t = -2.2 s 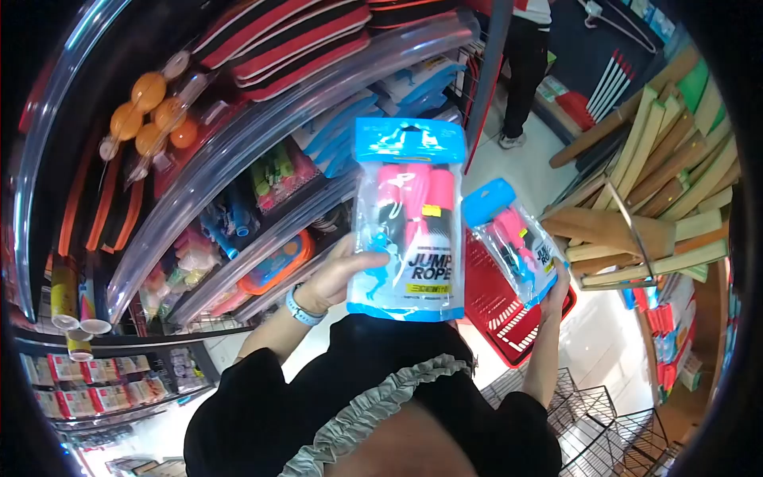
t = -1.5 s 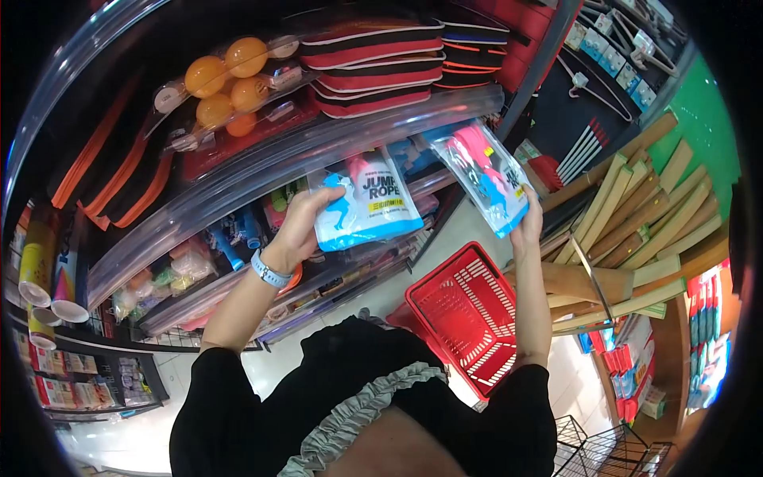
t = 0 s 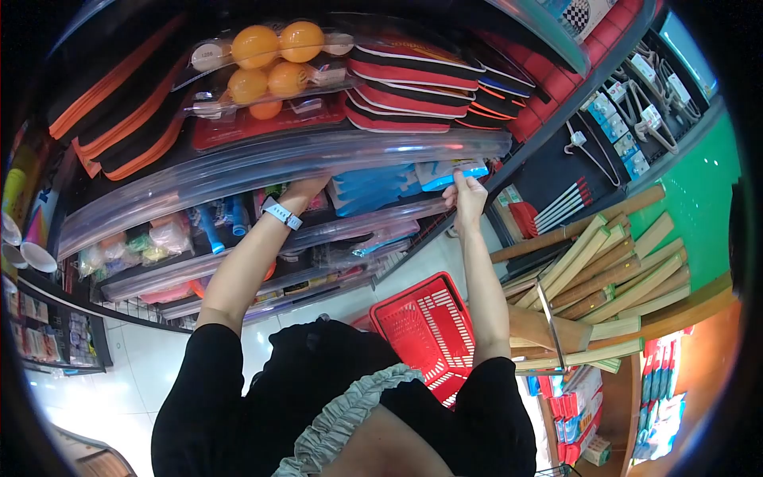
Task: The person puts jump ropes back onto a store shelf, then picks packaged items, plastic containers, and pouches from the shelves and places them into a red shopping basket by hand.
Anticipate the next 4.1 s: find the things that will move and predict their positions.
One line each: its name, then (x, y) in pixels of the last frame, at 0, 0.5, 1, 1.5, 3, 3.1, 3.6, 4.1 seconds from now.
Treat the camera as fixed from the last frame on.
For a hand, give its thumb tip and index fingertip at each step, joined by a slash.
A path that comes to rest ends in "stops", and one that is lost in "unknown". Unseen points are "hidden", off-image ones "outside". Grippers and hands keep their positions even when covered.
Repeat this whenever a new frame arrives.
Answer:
purple toy pack: hidden hidden hidden hidden (398, 230) (398, 230) (389, 233) (415, 251)
left hand: (333, 162)/(331, 151) (333, 159)/(331, 147) (329, 164)/(325, 151) (319, 251)/(326, 238) (386, 260)/(380, 249) (388, 256)/(378, 244) (373, 250)/(361, 235) (381, 249)/(376, 258)
right hand: (458, 171)/(452, 183) (462, 146)/(456, 149) (454, 190)/(447, 190) (409, 346)/(404, 345) (403, 276)/(399, 277) (399, 256)/(396, 257) (389, 238)/(389, 242) (425, 262)/(422, 258)

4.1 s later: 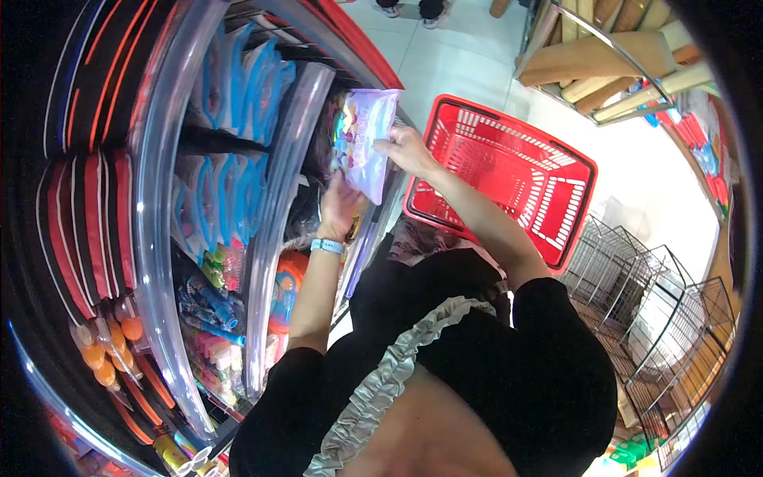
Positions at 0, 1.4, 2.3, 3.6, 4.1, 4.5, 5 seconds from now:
purple toy pack: (364, 141) (504, 182) stops
blue toy pack: hidden (322, 113) (322, 113) (322, 113) (334, 132) (339, 134) (394, 154)
left hand: (338, 172)/(350, 175) (331, 169)/(326, 155) (294, 215)/(299, 208) (313, 231)/(301, 207) (316, 234)/(308, 215) (336, 235)/(336, 222) (363, 176)/(378, 173)
right hand: (379, 146)/(376, 141) (360, 115)/(363, 98) (291, 172)/(294, 162) (281, 184)/(280, 183) (342, 132)/(349, 123) (344, 134)/(353, 140) (424, 162)/(420, 164)

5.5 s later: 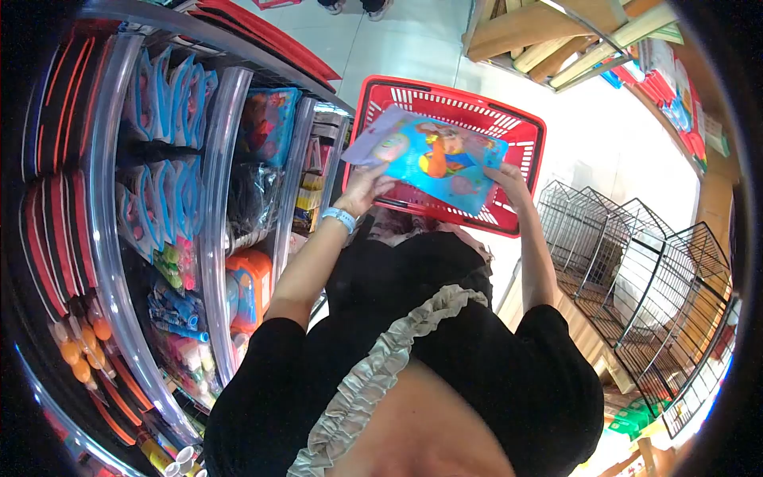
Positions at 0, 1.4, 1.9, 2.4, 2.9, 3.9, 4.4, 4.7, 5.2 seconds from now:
blue toy pack: (432, 155) (468, 164) (468, 164) hidden hidden hidden hidden hidden hidden
blue toy pack: (269, 125) (289, 129) (380, 151) (441, 164) (430, 170) stops
black plastic-wrapped sports pouch: (253, 200) (253, 200) (253, 200) (253, 200) (253, 200) (258, 206) (257, 203) (248, 217) (267, 208)
left hand: (386, 165)/(391, 163) (281, 174)/(300, 173) (339, 165)/(346, 163) (386, 186)/(390, 183) (314, 215)/(320, 212) (239, 222)/(244, 216) (250, 221)/(247, 217) (245, 231)/(249, 225) (261, 237)/(271, 226)
right hand: (485, 171)/(483, 173) (288, 128)/(295, 133) (417, 157)/(419, 163) (491, 197)/(496, 187) (429, 189)/(431, 184) (231, 171)/(237, 167) (225, 181)/(234, 166) (229, 203)/(232, 190) (305, 202)/(294, 190)

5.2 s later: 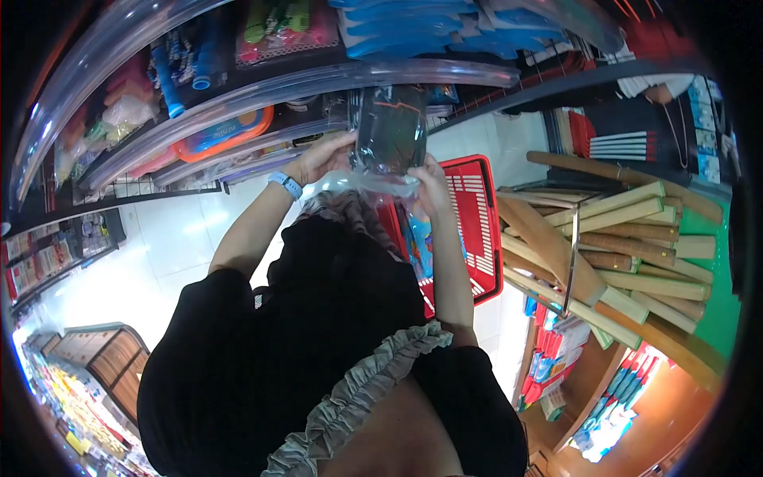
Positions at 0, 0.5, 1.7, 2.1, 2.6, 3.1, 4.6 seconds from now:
black plastic-wrapped sports pouch: (390, 131) (449, 209) (410, 217) stops
black plastic-wrapped sports pouch: hidden (358, 110) (358, 110) (358, 110) (355, 115) (437, 191) (445, 225)
left hand: (356, 135)/(368, 140) (414, 221)/(416, 222) (323, 128)/(325, 125) (324, 102)/(328, 100) (329, 101)/(333, 103) (355, 105)/(356, 107) (316, 128)/(310, 121)
right hand: (411, 170)/(410, 150) (468, 269)/(469, 245) (421, 188)/(422, 186) (377, 86)/(387, 75) (384, 99)/(390, 93) (454, 234)/(454, 223) (462, 219)/(460, 218)

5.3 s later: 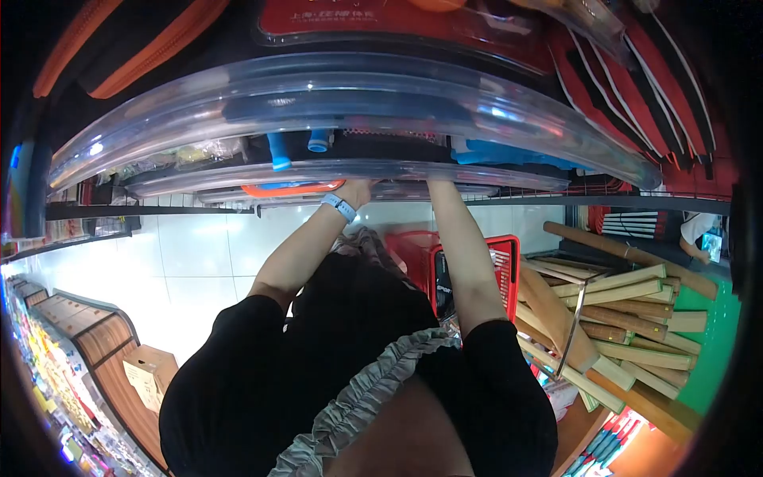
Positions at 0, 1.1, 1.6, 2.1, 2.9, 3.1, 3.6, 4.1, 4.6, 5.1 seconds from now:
round clear container with blue label: hidden (418, 193) (477, 268) (456, 268) stops
blue plastic toy case: hidden hidden hidden hidden hidden hidden hidden (317, 197) (446, 274) (495, 336)
left hand: (378, 155)/(385, 153) (407, 204)/(402, 190) (466, 277)/(464, 256) (454, 289)/(452, 278) (288, 211)/(271, 192) (261, 181)/(249, 165) (262, 173)/(265, 167) (291, 245)/(284, 219) (409, 303)/(416, 280) (469, 343)/(483, 326)
right hand: (409, 133)/(414, 127) (436, 207)/(443, 190) (491, 293)/(500, 279) (449, 296)/(455, 291) (428, 250)/(434, 241) (359, 200)/(367, 185) (324, 165)/(325, 158) (363, 225)/(367, 206) (463, 326)/(463, 312) (481, 364)/(481, 360)

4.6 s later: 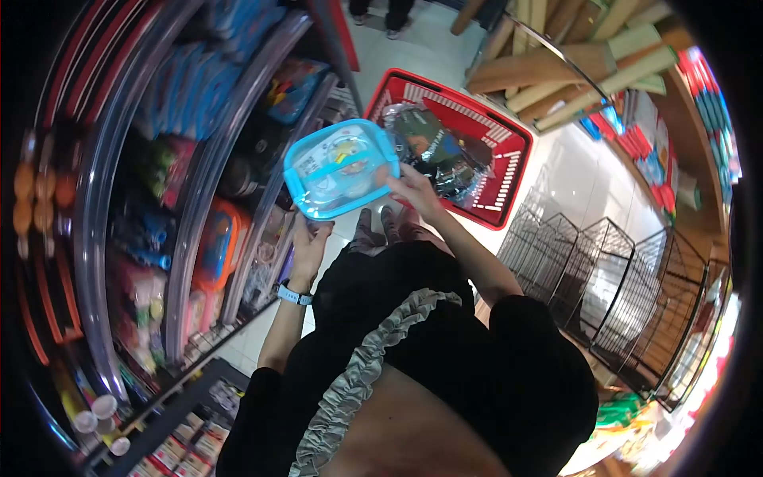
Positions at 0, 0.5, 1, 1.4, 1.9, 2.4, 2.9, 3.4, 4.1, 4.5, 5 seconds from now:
blue plastic toy case: (341, 168) (483, 141) (474, 150) stops
pink plastic toy case: (203, 310) (203, 310) (203, 310) (203, 310) (203, 310) (199, 317) (206, 321) (222, 321) (294, 216) (401, 134) (417, 109)
left hand: (330, 224)/(316, 204) (449, 177)/(446, 150) (332, 228)/(325, 214) (241, 317)/(229, 312) (183, 344)/(179, 341) (186, 352)/(188, 346) (194, 353)/(198, 349) (208, 357)/(217, 359) (260, 251)/(268, 259) (362, 144)/(359, 152) (325, 209)/(327, 207)
right hand: (390, 180)/(386, 170) (505, 174)/(506, 171) (443, 180)/(441, 176) (276, 244)/(274, 241) (188, 301)/(192, 298) (192, 302)/(195, 302) (194, 314)/(198, 308) (226, 313)/(233, 311) (335, 211)/(334, 213) (440, 158)/(437, 167) (418, 138)/(414, 147)

